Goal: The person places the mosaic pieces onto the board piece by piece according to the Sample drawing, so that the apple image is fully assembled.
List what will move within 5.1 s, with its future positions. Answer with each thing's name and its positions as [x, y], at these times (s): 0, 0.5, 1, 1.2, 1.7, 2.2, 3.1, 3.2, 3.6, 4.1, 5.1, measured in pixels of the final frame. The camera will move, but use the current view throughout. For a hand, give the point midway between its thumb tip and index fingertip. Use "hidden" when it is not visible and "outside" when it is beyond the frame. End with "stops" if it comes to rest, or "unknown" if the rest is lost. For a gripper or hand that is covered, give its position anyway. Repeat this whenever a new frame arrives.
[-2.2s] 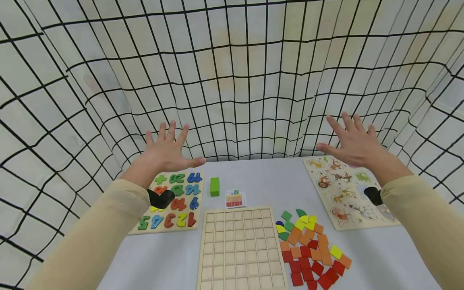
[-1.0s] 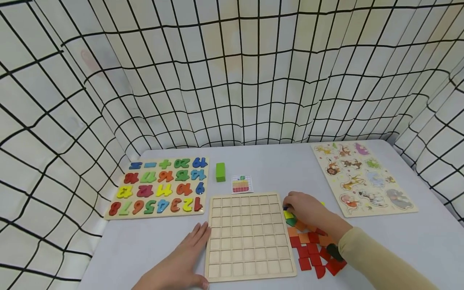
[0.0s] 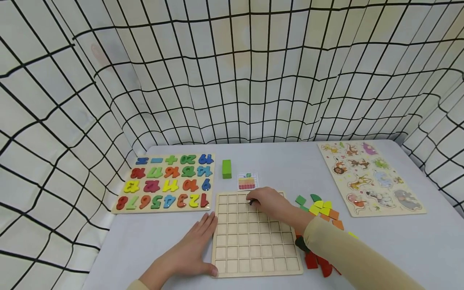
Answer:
dark blue semicircle mosaic piece: [252, 202] [243, 209] stops
green square mosaic piece: [301, 201] [301, 201] [301, 201] [301, 201] [301, 200] [300, 200] [283, 192] [285, 190] [300, 195] stops
green quarter-circle mosaic piece: [315, 197] [315, 197] [315, 197] [315, 197] [315, 197] hidden hidden hidden hidden [314, 197] [252, 192]
right hand: [242, 204] [235, 210] [239, 209] [239, 211] [257, 198] [290, 199] [279, 191] [280, 189] [294, 190] [302, 198] [242, 194]

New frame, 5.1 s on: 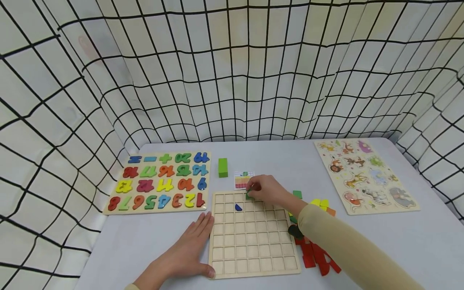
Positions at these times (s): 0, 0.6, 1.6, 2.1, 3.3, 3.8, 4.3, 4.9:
green square mosaic piece: [297, 194] [297, 194] [297, 195] [273, 192] [258, 196] stops
green quarter-circle mosaic piece: [293, 219] [293, 219] [293, 219] [293, 219] [293, 219] [293, 219] [295, 218] [276, 209]
right hand: [239, 193] [239, 196] [287, 195] [266, 190] [255, 192] [283, 213] [287, 220] [267, 208]

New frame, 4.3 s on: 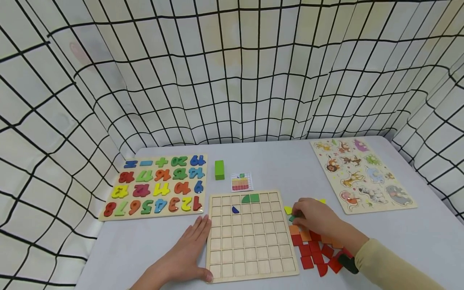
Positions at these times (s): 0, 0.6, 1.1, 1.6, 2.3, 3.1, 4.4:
green quarter-circle mosaic piece: [292, 218] [272, 210] [247, 208] [247, 210] [246, 209] [257, 206] [255, 207]
right hand: [284, 221] [264, 209] [237, 206] [237, 207] [236, 210] [249, 202] [250, 205]

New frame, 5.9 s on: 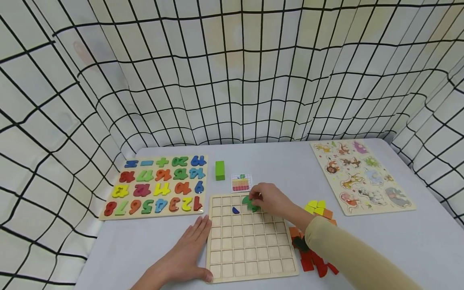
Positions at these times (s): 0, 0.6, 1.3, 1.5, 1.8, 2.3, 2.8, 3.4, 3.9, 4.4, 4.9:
yellow quarter-circle mosaic piece: [289, 211] [289, 211] [289, 211] [289, 211] [289, 211] [289, 211] [291, 209] [287, 205] [233, 216] [215, 222] [216, 222]
right hand: [243, 202] [237, 207] [246, 202] [262, 200] [289, 199] [278, 211] [278, 212] [275, 207] [224, 215] [206, 220] [207, 219]

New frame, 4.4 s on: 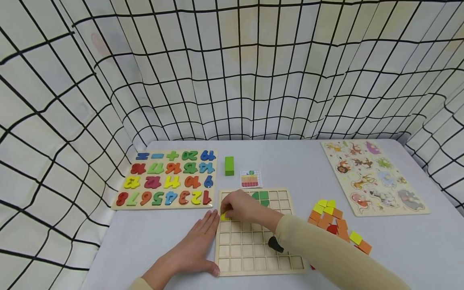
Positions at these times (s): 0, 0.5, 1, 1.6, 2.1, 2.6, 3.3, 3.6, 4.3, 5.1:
yellow square mosaic piece: [318, 209] [318, 209] [318, 208] [317, 208] [318, 205] [259, 209] [235, 216] stops
right hand: [216, 215] [216, 214] [260, 192] [305, 208] [305, 206] [252, 206] [227, 212] [226, 213] [297, 190] [304, 199]

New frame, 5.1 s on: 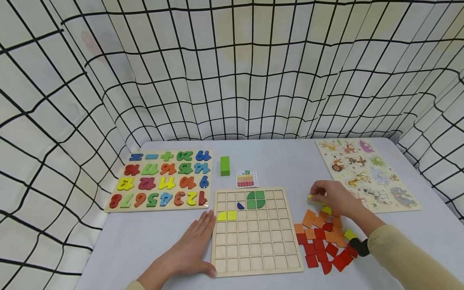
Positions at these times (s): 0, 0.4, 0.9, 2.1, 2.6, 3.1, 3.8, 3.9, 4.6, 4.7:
yellow square mosaic piece: [311, 197] [273, 204] [243, 215] stops
yellow square mosaic piece: [326, 202] [326, 202] [326, 202] [326, 202] [325, 202] [322, 199] [253, 212] [253, 213] [253, 217] [252, 217]
right hand: [300, 198] [264, 201] [233, 211] [265, 195] [314, 200] [310, 199] [244, 209] [243, 210] [243, 214] [244, 215]

